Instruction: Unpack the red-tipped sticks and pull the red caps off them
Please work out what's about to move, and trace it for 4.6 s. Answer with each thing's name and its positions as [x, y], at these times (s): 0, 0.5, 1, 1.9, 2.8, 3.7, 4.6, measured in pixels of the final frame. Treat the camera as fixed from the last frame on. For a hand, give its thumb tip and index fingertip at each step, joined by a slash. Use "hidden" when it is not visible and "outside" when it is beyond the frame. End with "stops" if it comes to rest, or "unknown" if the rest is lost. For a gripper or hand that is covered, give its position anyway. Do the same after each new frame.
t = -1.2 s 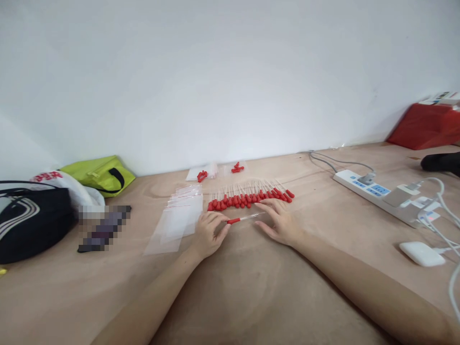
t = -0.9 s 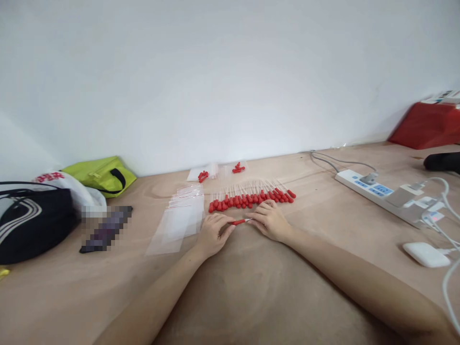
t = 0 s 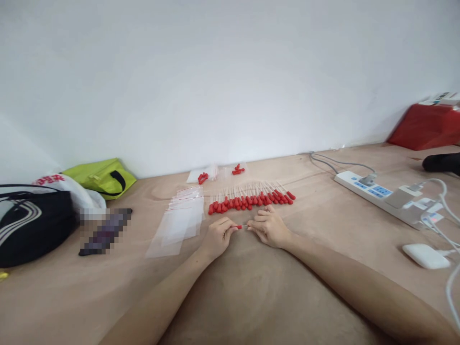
red cap: [238, 227] [219, 218] [220, 225] stops
clear glass stick: [247, 226] [255, 214] [248, 217] [249, 221] stops
red cap: hidden [210, 209] [210, 209] [211, 211] [242, 230] [215, 225] [217, 221]
clear glass stick: hidden [211, 199] [211, 199] [211, 199] [254, 228] [267, 219] [257, 216]
left hand: [233, 225]/[235, 231] [218, 221]/[222, 213] [222, 226]/[225, 226] [219, 210]/[216, 214] [237, 232]/[237, 229] [217, 226]/[220, 225] [215, 224]/[216, 221]
right hand: [250, 227]/[250, 228] [262, 217]/[254, 212] [250, 221]/[248, 224] [241, 235]/[244, 218] [257, 229]/[253, 225] [265, 219]/[263, 221] [261, 218]/[257, 218]

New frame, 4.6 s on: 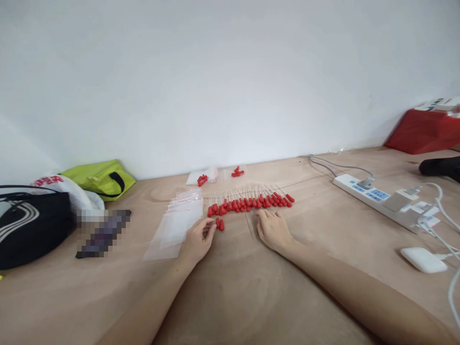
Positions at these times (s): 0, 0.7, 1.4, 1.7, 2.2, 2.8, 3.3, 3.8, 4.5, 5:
red cap: [210, 213] [209, 210] [235, 227] [238, 231] [238, 232] [239, 239] [239, 241] [238, 241] [214, 230] [209, 219]
clear glass stick: [211, 201] [210, 199] [246, 225] [251, 230] [248, 231] [248, 237] [248, 239] [247, 239] [255, 226] [256, 214]
left hand: [215, 225]/[216, 223] [211, 212]/[208, 208] [230, 232]/[232, 226] [232, 235]/[235, 231] [239, 236]/[242, 226] [238, 238]/[239, 241] [235, 242]/[239, 245] [234, 242]/[238, 248] [220, 230]/[222, 239] [213, 220]/[206, 219]
right hand: [261, 221]/[257, 220] [259, 217]/[258, 217] [253, 232]/[249, 219] [253, 229]/[253, 229] [252, 231]/[252, 230] [255, 235]/[255, 238] [255, 239]/[254, 240] [256, 239]/[252, 239] [263, 228]/[258, 228] [261, 217]/[256, 215]

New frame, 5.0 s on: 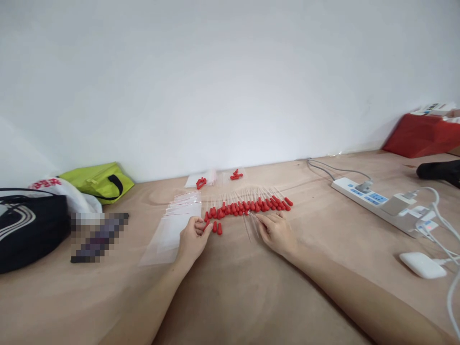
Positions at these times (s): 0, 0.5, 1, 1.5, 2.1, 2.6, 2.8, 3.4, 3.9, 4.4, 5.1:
red cap: [206, 217] [206, 217] [206, 217] [220, 224] [238, 234] [241, 238] [243, 239] [226, 233] [203, 218] [205, 223] [207, 231]
clear glass stick: [207, 206] [207, 206] [207, 206] [204, 205] [247, 231] [250, 237] [251, 238] [258, 229] [262, 219] [257, 223] [257, 226]
left hand: [212, 225]/[204, 224] [212, 223]/[208, 226] [204, 214]/[201, 216] [203, 212]/[202, 207] [234, 236]/[235, 238] [244, 242]/[246, 235] [243, 240]/[243, 240] [228, 233]/[231, 235] [205, 221]/[203, 218] [212, 217]/[207, 217] [212, 208]/[209, 215]
right hand: [260, 222]/[255, 219] [253, 224]/[251, 225] [243, 239]/[248, 228] [247, 242]/[248, 222] [251, 236]/[247, 225] [253, 236]/[252, 235] [255, 237]/[252, 237] [262, 230]/[260, 232] [269, 222]/[261, 218] [257, 227]/[255, 221] [262, 227]/[254, 223]

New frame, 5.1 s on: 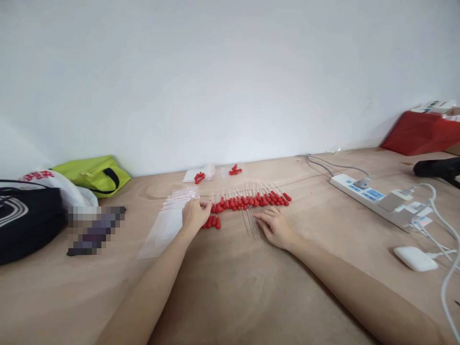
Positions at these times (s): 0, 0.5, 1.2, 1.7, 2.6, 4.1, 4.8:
red cap: [211, 208] [233, 224] [239, 228] [239, 229] [239, 233] [202, 211] hidden
clear glass stick: [211, 196] [247, 221] [248, 228] [247, 228] [247, 231] [254, 218] [256, 221]
left hand: [210, 202]/[206, 210] [233, 225]/[229, 225] [242, 232]/[244, 223] [240, 231]/[242, 228] [236, 233]/[239, 237] [211, 211]/[206, 213] [208, 204]/[206, 210]
right hand: [260, 221]/[252, 218] [253, 227]/[249, 211] [251, 227]/[247, 225] [249, 230]/[247, 228] [252, 230]/[250, 231] [256, 221]/[253, 217] [257, 217]/[256, 214]

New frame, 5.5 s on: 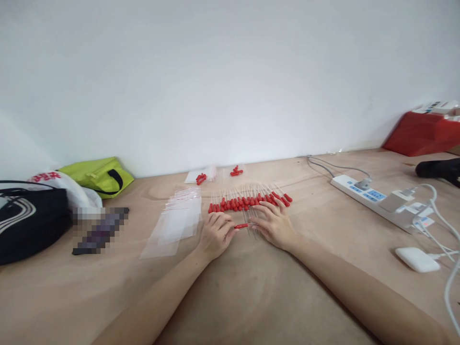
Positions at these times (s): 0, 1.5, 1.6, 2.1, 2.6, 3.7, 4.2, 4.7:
red cap: [241, 226] [242, 236] [232, 234] [203, 210] [210, 223] [209, 225] hidden hidden
clear glass stick: [252, 225] [249, 235] [256, 227] [262, 210] [262, 217] [261, 220] stops
red cap: [211, 208] [211, 208] [211, 208] [211, 208] [211, 208] hidden [243, 231] [245, 226]
clear glass stick: hidden [212, 198] [212, 198] [212, 198] [212, 198] [217, 196] [254, 231] [252, 226]
left hand: [237, 229]/[236, 228] [236, 236]/[240, 238] [232, 234]/[238, 236] [204, 215]/[206, 207] [218, 220]/[216, 219] [220, 198]/[217, 206] [241, 232]/[238, 236] [246, 229]/[249, 222]
right hand: [253, 227]/[250, 221] [257, 232]/[254, 233] [261, 228]/[257, 229] [269, 216]/[262, 211] [268, 217]/[261, 213] [266, 213]/[262, 215] [257, 230]/[254, 219] [256, 227]/[254, 226]

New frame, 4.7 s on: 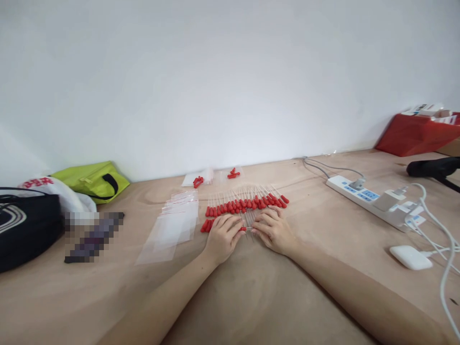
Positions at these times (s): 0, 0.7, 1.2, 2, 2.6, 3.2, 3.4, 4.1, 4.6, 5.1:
red cap: [242, 229] [240, 234] [205, 212] [203, 222] hidden hidden hidden hidden hidden hidden
clear glass stick: [249, 229] [249, 234] [262, 212] [258, 218] [261, 223] hidden hidden hidden hidden hidden
red cap: [208, 212] [208, 212] [208, 212] [208, 212] [222, 220] [237, 229] [238, 229] [240, 230] [234, 234] [201, 207]
clear glass stick: [209, 200] [209, 200] [209, 200] [209, 200] [202, 199] [248, 228] [247, 229] [247, 230] [253, 231] [256, 215]
left hand: [243, 232]/[246, 225] [238, 234]/[240, 236] [205, 216]/[208, 208] [205, 214]/[204, 215] [203, 204]/[200, 209] [237, 229]/[238, 229] [238, 230]/[238, 229] [239, 232]/[242, 231] [232, 232]/[236, 235] [201, 211]/[202, 205]
right hand: [254, 230]/[251, 228] [257, 232]/[255, 233] [268, 217]/[261, 213] [258, 222]/[257, 215] [264, 215]/[262, 213] [252, 232]/[247, 222] [249, 231]/[247, 229] [252, 231]/[245, 229] [261, 229]/[255, 231] [262, 220]/[254, 214]

